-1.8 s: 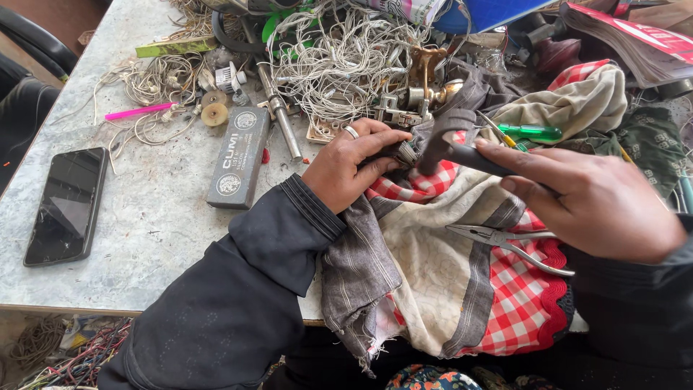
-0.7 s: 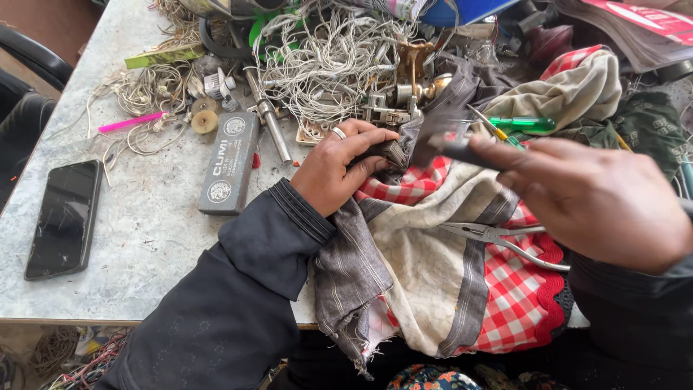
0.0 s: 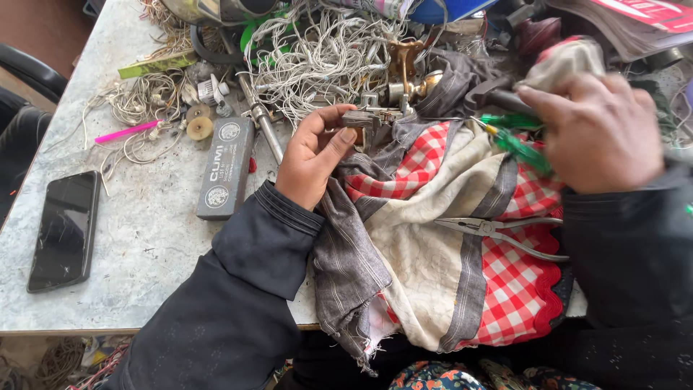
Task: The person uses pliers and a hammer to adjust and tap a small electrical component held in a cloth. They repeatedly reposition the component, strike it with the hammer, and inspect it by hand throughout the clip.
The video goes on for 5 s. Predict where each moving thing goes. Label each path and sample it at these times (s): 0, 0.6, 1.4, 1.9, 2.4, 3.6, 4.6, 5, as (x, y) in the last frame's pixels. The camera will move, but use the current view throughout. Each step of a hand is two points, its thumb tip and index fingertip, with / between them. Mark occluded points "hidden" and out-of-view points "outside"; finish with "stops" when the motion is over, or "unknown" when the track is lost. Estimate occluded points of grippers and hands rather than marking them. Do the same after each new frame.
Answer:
claw hammer: (514, 103) (561, 132) stops
small metal transformer: (362, 126) (388, 139) (364, 129) (393, 171) (393, 172) (400, 170) (384, 142) (392, 149)
left hand: (352, 132)/(354, 109) (373, 148)/(380, 124) (341, 131)/(357, 117) (380, 164)/(397, 141) (380, 164)/(395, 140) (387, 183)/(403, 150) (372, 152)/(375, 120) (377, 153)/(387, 125)
right hand: (535, 112)/(523, 84) (421, 181)/(433, 175) (422, 174)/(421, 124) (417, 197)/(410, 150) (414, 195)/(404, 141) (428, 176)/(426, 160) (434, 176)/(438, 155) (429, 180)/(435, 168)

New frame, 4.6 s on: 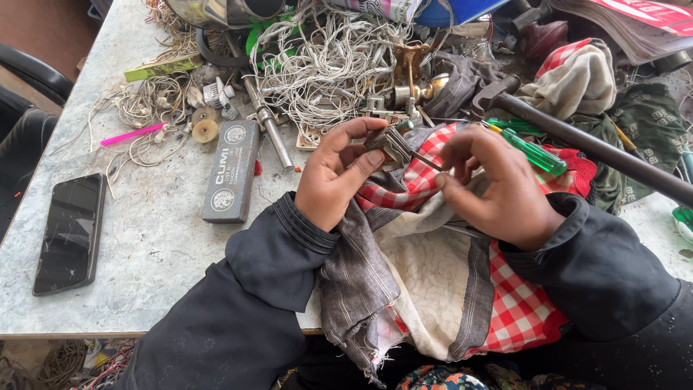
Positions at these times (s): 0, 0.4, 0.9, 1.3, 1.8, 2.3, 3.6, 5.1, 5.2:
claw hammer: (574, 138) (574, 138) (574, 138) (574, 138) (574, 138) (574, 138) (514, 102) (543, 77) (449, 143)
small metal transformer: (391, 146) (399, 154) (375, 125) (358, 128) (396, 168) (421, 163) (393, 168) stops
thin metal strip: (427, 161) (427, 166) (441, 177) (463, 123) hidden hidden hidden hidden hidden
left hand: (379, 156)/(382, 124) (384, 157)/(394, 129) (360, 132)/(362, 104) (332, 131)/(351, 118) (374, 155)/(397, 152) (398, 188)/(415, 151) (378, 189)/(394, 153) (374, 170)/(392, 150) (373, 170)/(393, 148)
right hand: (442, 180)/(446, 159) (437, 184)/(443, 172) (446, 186)/(464, 188) (471, 134)/(479, 74) (419, 212)/(417, 139) (446, 168)/(427, 145) (504, 132)/(506, 118) (519, 145)/(522, 93) (482, 170)/(478, 151)

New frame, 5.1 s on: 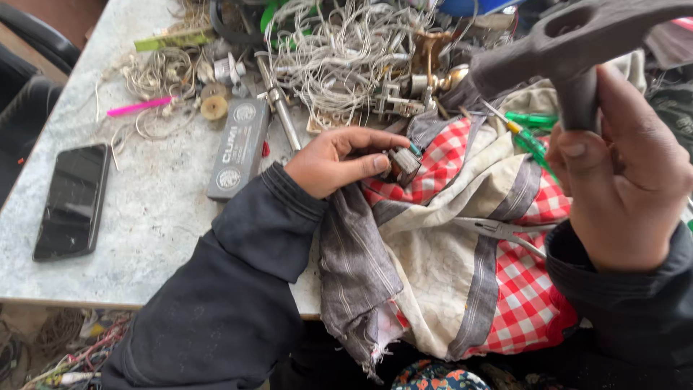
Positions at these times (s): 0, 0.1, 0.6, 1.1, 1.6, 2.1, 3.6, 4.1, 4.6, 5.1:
claw hammer: (574, 76) (466, 139) (488, 145) (594, 82) (518, 110) (463, 162) (443, 220) (538, 144) (472, 160) (521, 115)
small metal transformer: (402, 164) (401, 165) (398, 164) (397, 164) (390, 159) (346, 95) (376, 126) (399, 155) (401, 173) (402, 175)
left hand: (383, 162)/(403, 143) (383, 162)/(404, 141) (381, 159)/(404, 143) (377, 160)/(398, 143) (377, 160)/(385, 138) (330, 105)/(333, 73) (355, 130)/(369, 107) (382, 155)/(388, 132) (380, 184)/(388, 152) (375, 183)/(389, 155)
right hand: (539, 147)/(548, 92) (496, 170)/(494, 150) (504, 180)/(501, 123) (538, 142)/(550, 76) (503, 154)/(514, 90) (471, 193)/(450, 151) (424, 238)/(416, 208) (519, 180)/(522, 137) (492, 193)/(480, 142) (521, 167)/(519, 125)

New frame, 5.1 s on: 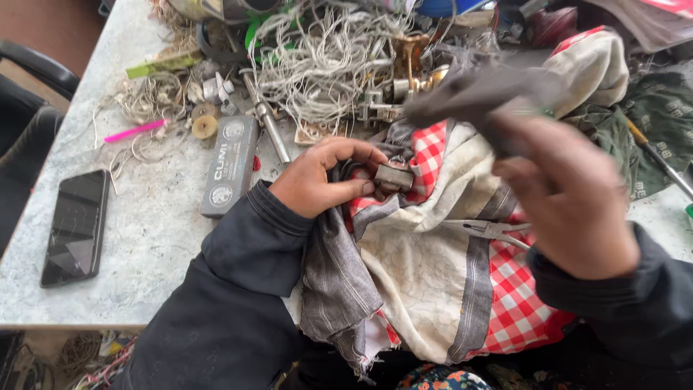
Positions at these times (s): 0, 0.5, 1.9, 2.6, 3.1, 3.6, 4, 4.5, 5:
claw hammer: (487, 114) (456, 144) (557, 90) (469, 95) (471, 104) (518, 106) (576, 141) stops
small metal transformer: (393, 178) (392, 177) (381, 166) (380, 167) (379, 168) (385, 173) (397, 156) (414, 180) (412, 186)
left hand: (367, 188)/(379, 159) (370, 192)/(377, 162) (360, 184)/(360, 158) (360, 181)/(365, 157) (359, 186)/(360, 162) (369, 188)/(368, 164) (387, 183)/(364, 162) (407, 212)/(398, 147) (405, 214)/(409, 166)
right hand: (507, 162)/(501, 120) (500, 200)/(456, 154) (561, 146)/(580, 81) (483, 160)/(475, 98) (485, 162)/(477, 147) (533, 116)/(526, 73) (410, 225)/(421, 146) (429, 208)/(420, 157) (423, 216)/(418, 161)

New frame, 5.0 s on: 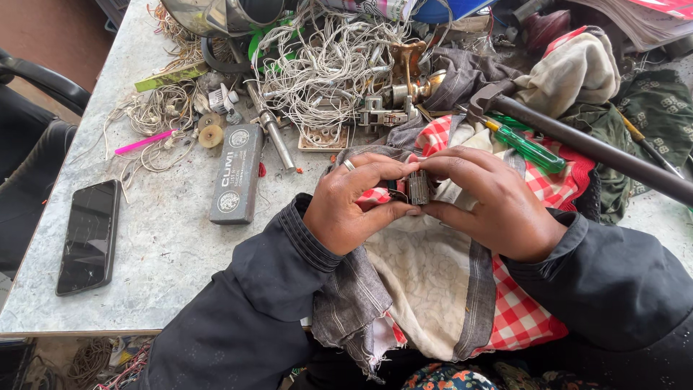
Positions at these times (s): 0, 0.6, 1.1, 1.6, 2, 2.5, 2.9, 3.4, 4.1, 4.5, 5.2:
small metal transformer: (415, 187) (410, 189) (410, 193) (414, 193) (417, 187) (422, 185) (423, 189) (408, 174) (421, 185) (406, 213) (380, 172)
left hand: (409, 214)/(411, 168) (410, 217)/(404, 170) (415, 222)/(406, 173) (413, 222)/(412, 175) (408, 212)/(414, 168) (406, 202)/(414, 170) (413, 211)/(413, 168) (401, 187)/(403, 148) (341, 187)/(326, 183) (348, 153)/(404, 155) (350, 145)/(389, 143)
right hand: (427, 217)/(420, 163) (425, 215)/(410, 165) (446, 209)/(437, 185) (438, 203)/(425, 177) (444, 191)/(428, 171) (452, 189)/(432, 165) (451, 191)/(429, 167) (441, 209)/(423, 153) (433, 218)/(425, 162) (424, 232)/(412, 180) (532, 225)/(521, 195)

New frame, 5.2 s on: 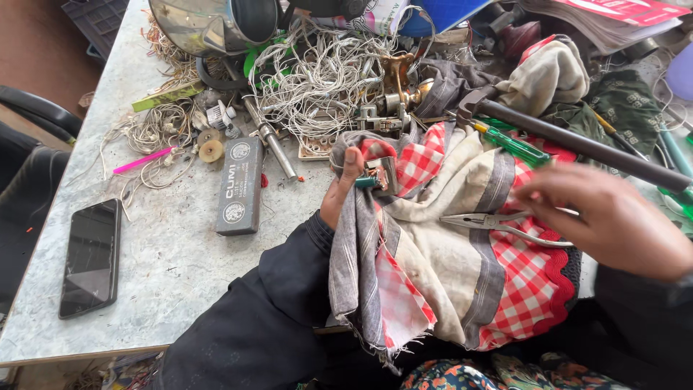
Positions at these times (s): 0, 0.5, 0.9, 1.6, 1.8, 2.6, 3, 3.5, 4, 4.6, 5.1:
small metal transformer: (379, 175) (392, 171) (395, 173) (386, 191) (385, 196) (378, 208) (364, 193) (363, 192) (379, 200) (384, 208) (383, 213)
steel needle-nose pliers: (493, 222) (493, 219) (529, 181) (428, 217) (422, 224) (418, 234) (418, 226) (423, 221) (438, 225) (435, 216) (433, 213)
left hand: (350, 152)/(385, 149) (365, 145)/(388, 143) (370, 147)/(395, 143) (366, 162)/(387, 161) (371, 164)/(392, 164) (366, 172)/(380, 164) (343, 154)/(367, 161) (340, 152)/(364, 162) (370, 161)/(383, 158) (384, 171)/(390, 161) (379, 168)/(396, 173)
right hand: (523, 216)/(511, 189) (544, 233)/(523, 207) (541, 194)/(531, 167) (451, 244)/(434, 209) (436, 283)/(425, 211) (437, 254)/(424, 221) (448, 231)/(421, 208) (444, 228)/(421, 213) (452, 278)/(420, 225) (448, 238)/(442, 210) (455, 222)/(446, 200)

